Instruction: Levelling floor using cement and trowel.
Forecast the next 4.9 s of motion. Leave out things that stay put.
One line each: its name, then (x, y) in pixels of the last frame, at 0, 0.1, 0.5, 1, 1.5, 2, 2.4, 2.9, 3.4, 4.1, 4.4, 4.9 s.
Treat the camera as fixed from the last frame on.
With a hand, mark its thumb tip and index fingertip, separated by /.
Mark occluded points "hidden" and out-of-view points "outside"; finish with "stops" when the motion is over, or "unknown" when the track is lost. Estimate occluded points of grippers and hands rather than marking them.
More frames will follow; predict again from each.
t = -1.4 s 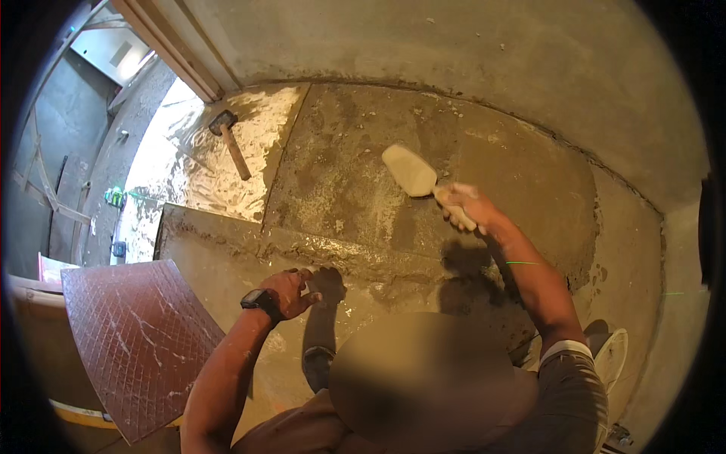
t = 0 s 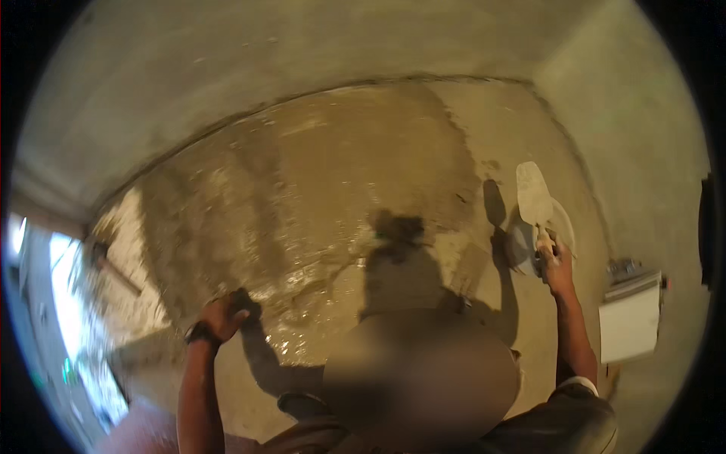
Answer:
cement trowel with wooden handle: (537, 207) (571, 221) (561, 242) (553, 232) (387, 239) (308, 243) (303, 225) (298, 193) (244, 190) (189, 174) (154, 209) (167, 295)
left hand: (248, 315)/(245, 300) (261, 317)/(258, 305) (276, 323)/(259, 311) (270, 320)/(269, 307) (243, 340)/(233, 327) (235, 375)/(222, 364) (238, 371)/(225, 362) (240, 369)/(226, 358) (236, 390)/(223, 380) (231, 407)/(220, 400) (234, 412)/(224, 406) (231, 415)/(220, 409)
right hand: (539, 242)/(542, 234) (567, 243)/(568, 239) (567, 244)/(563, 247) (567, 255)/(563, 257) (425, 278)/(420, 261) (342, 265)/(338, 247) (336, 244)/(334, 226) (324, 214)/(322, 203) (268, 204)/(269, 192) (199, 191)/(204, 184) (168, 222)/(172, 214) (189, 298)/(185, 284)

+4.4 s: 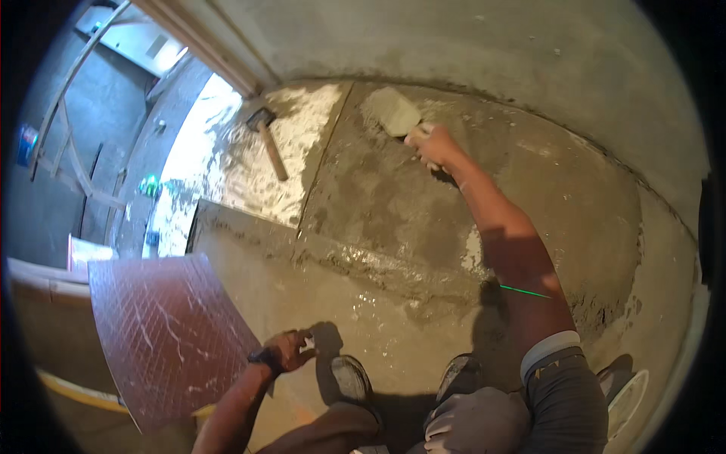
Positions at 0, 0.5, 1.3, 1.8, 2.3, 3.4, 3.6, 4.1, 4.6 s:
cement trowel with wooden handle: (403, 119) (356, 206) (483, 227) (588, 161) (557, 164) (385, 354) (396, 351) (448, 314) (537, 325)
left hand: (317, 350)/(307, 334) (308, 348)/(299, 332) (342, 344)/(331, 324) (365, 344)/(353, 320) (352, 349)/(343, 327) (309, 343)/(299, 328) (304, 346)/(293, 331) (320, 336)/(313, 318) (349, 318)/(340, 298)
right hand: (411, 143)/(416, 138) (383, 229)/(385, 212) (496, 272)/(498, 251) (561, 235)/(584, 206) (547, 230)/(567, 202) (441, 358)/(429, 342) (451, 354)/(431, 339) (472, 355)/(478, 333) (530, 374)/(543, 356)

